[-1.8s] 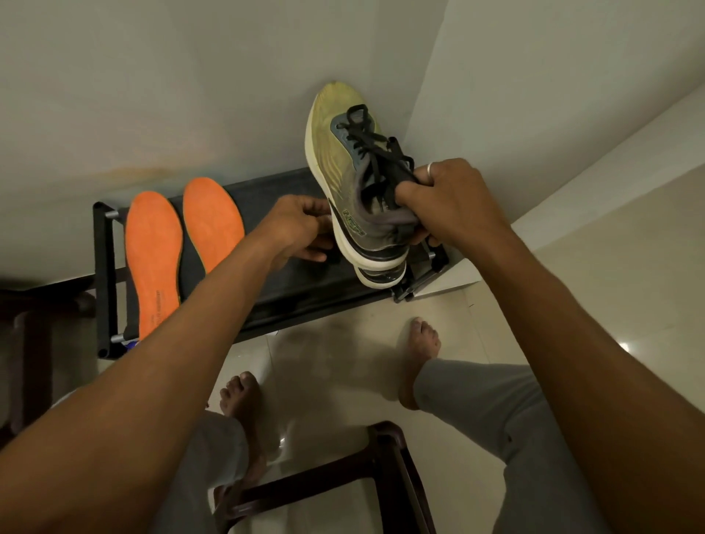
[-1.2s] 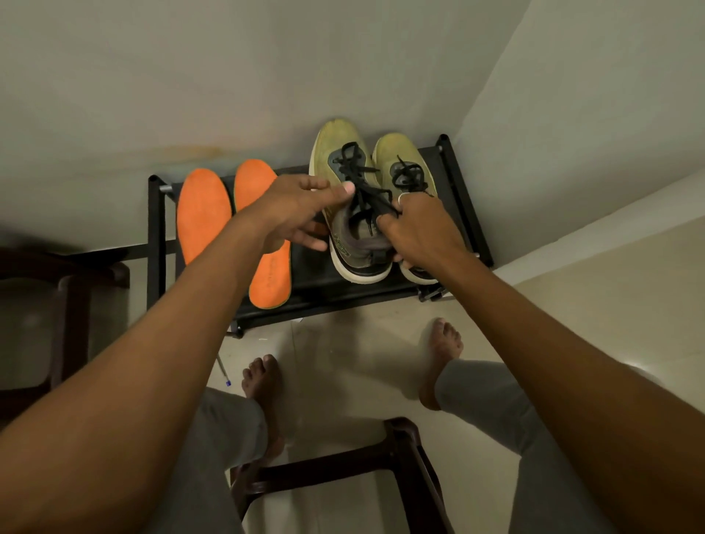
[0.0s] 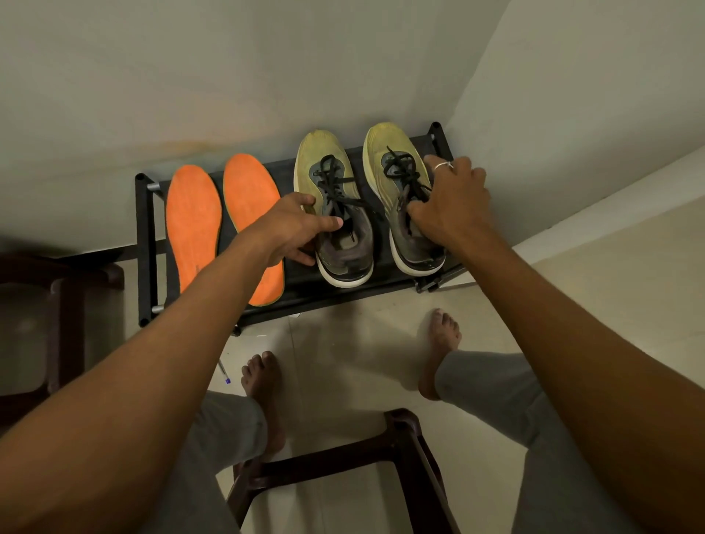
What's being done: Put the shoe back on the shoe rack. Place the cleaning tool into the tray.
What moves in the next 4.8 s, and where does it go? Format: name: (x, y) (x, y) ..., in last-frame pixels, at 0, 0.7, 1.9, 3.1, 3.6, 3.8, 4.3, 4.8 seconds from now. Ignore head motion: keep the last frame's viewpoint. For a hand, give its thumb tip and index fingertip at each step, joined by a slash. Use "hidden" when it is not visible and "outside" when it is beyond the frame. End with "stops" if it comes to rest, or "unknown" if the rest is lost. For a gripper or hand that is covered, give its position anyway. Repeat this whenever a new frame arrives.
yellow-grey sneaker: (334, 207) (338, 207) (353, 205) (337, 210) stops
left hand: (342, 222)/(312, 201) (340, 227)/(327, 199) (356, 223)/(348, 197) (311, 221)/(298, 196) (59, 286)/(45, 231) outside outside outside
right hand: (412, 203)/(430, 162) (437, 212)/(437, 194) (433, 217)/(434, 191) (361, 187)/(358, 166) (147, 270)/(140, 235) outside outside outside

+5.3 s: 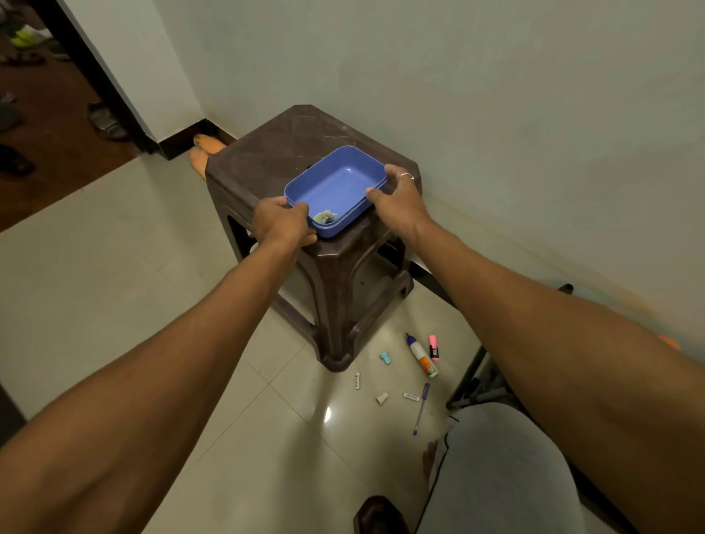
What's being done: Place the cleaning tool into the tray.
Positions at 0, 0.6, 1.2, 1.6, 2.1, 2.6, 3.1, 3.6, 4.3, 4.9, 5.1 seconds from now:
blue plastic tray: (336, 190) (480, 248) outside (569, 417) (464, 446) (419, 456) (409, 459) (412, 452) stops
left hand: (301, 207)/(298, 205) (412, 238)/(422, 239) (617, 363)/(644, 363) (490, 400)/(509, 403) (427, 433)/(419, 422) (397, 439)/(381, 437) (381, 449)/(373, 446) (384, 440)/(375, 438) (378, 382)/(374, 382) (387, 398)/(384, 393) (398, 398)/(393, 390)
right hand: (370, 188)/(386, 168) (579, 244)/(563, 244) outside (652, 422)/(663, 468) (513, 458)/(518, 478) (448, 463)/(456, 472) (436, 467)/(445, 474) (432, 449)/(446, 457) (401, 388)/(409, 395) (402, 393)/(403, 388) (398, 397)/(395, 389)

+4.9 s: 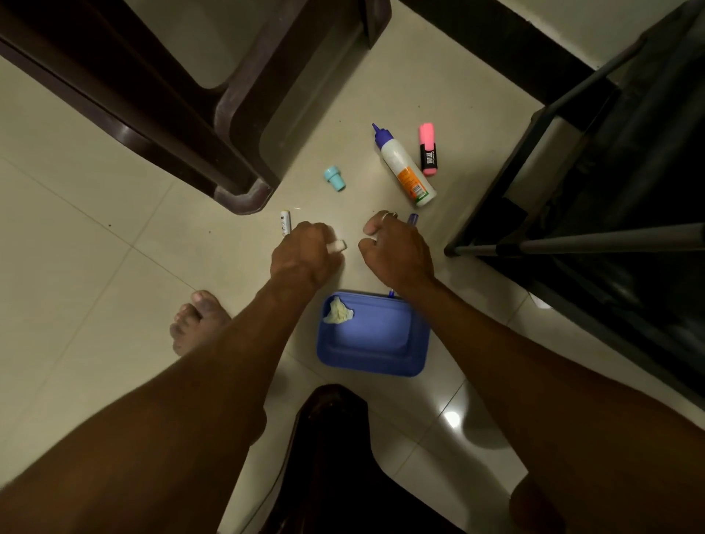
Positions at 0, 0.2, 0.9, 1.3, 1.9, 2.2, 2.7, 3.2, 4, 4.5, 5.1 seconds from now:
small beige cap: (336, 247) (346, 242) (367, 317) (362, 315) stops
small teal cap: (335, 177) (335, 177) (335, 177) (335, 177) (335, 177) (335, 177) (345, 190) (379, 288) (381, 321) stops
left hand: (339, 252)/(334, 243) (355, 251)/(346, 238) (335, 311)/(339, 286) (325, 306)/(332, 294) (321, 251)/(328, 240) (320, 225)/(327, 220) (311, 229)/(322, 213) (352, 286)/(364, 273) (332, 298)/(340, 280) (328, 291)/(342, 276) (352, 209)/(362, 194)
right hand: (365, 241)/(366, 231) (354, 250)/(350, 236) (363, 317)/(369, 322) (359, 317)/(364, 320) (340, 232)/(348, 235) (328, 192)/(342, 166) (345, 198)/(352, 185) (378, 296)/(380, 283) (382, 324)/(390, 327) (367, 327)/(378, 312) (406, 151)/(413, 148)

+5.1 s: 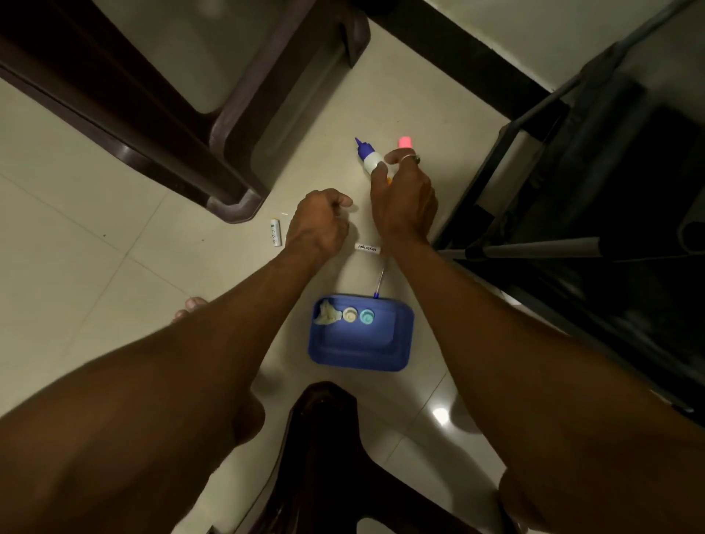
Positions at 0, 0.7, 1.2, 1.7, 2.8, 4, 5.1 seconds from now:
pink highlighter: (405, 145) (410, 152) (366, 191) (353, 302) (341, 346) (337, 350) (337, 350)
white battery: (367, 248) (367, 248) (367, 248) (367, 248) (367, 248) (367, 248) (346, 320)
left hand: (339, 217)/(347, 203) (343, 208)/(355, 203) (361, 232)/(356, 235) (328, 306)/(328, 309) (310, 334)/(303, 327) (336, 270)/(336, 258) (329, 305)/(334, 304)
right hand: (386, 164)/(393, 162) (409, 155)/(421, 157) (357, 194)/(370, 206) (360, 305)/(367, 277) (360, 347)/(365, 344) (380, 259)/(382, 247) (351, 323)/(356, 328)

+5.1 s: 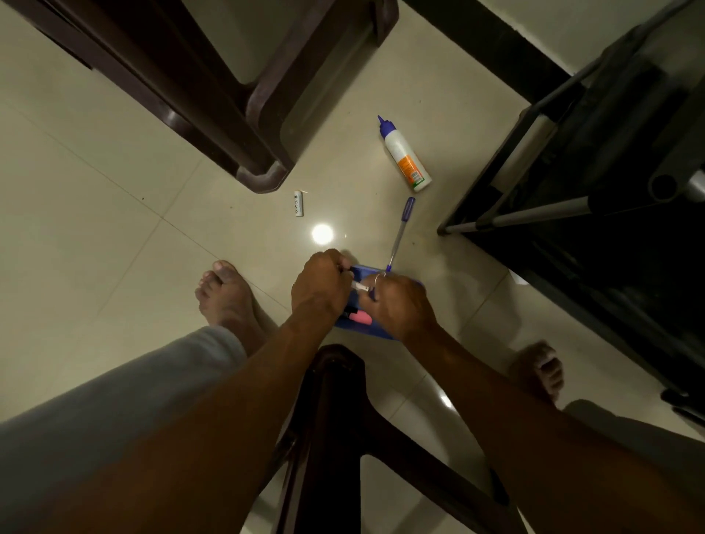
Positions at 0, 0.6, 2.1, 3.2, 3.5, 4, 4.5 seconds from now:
white battery: (360, 286) (352, 304) (349, 296) stops
white battery: (298, 204) (298, 204) (298, 200) (349, 272) (347, 303) stops
left hand: (346, 271)/(350, 271) (318, 282)/(314, 285) (301, 201)/(289, 207) (338, 273)/(340, 268) (332, 290)/(332, 282) (335, 301)/(322, 285) (336, 302)/(329, 287)
right hand: (364, 290)/(368, 296) (362, 314)/(366, 305) (342, 240)/(340, 235) (356, 272)/(361, 273) (358, 308)/(361, 304) (360, 319)/(364, 306) (354, 311)/(358, 300)

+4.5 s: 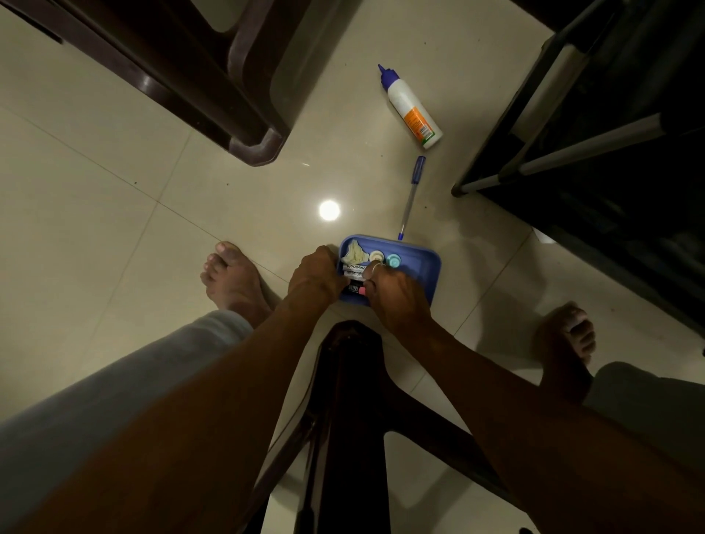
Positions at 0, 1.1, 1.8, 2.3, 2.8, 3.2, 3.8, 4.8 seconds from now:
blue ballpoint pen: (411, 198) (408, 194) (375, 217) (380, 280) stops
left hand: (347, 276)/(338, 262) (359, 215)/(354, 209) (354, 211)/(349, 190) (349, 272)/(345, 256) (347, 285)/(346, 261) (348, 284)/(348, 251) (346, 292)/(347, 255) (379, 163)/(372, 143)
right hand: (367, 285)/(370, 273) (403, 212)/(411, 221) (395, 253)/(411, 261) (405, 285)/(413, 288) (410, 301)/(409, 289) (406, 301)/(405, 286) (406, 297)/(403, 284) (410, 128)/(429, 99)

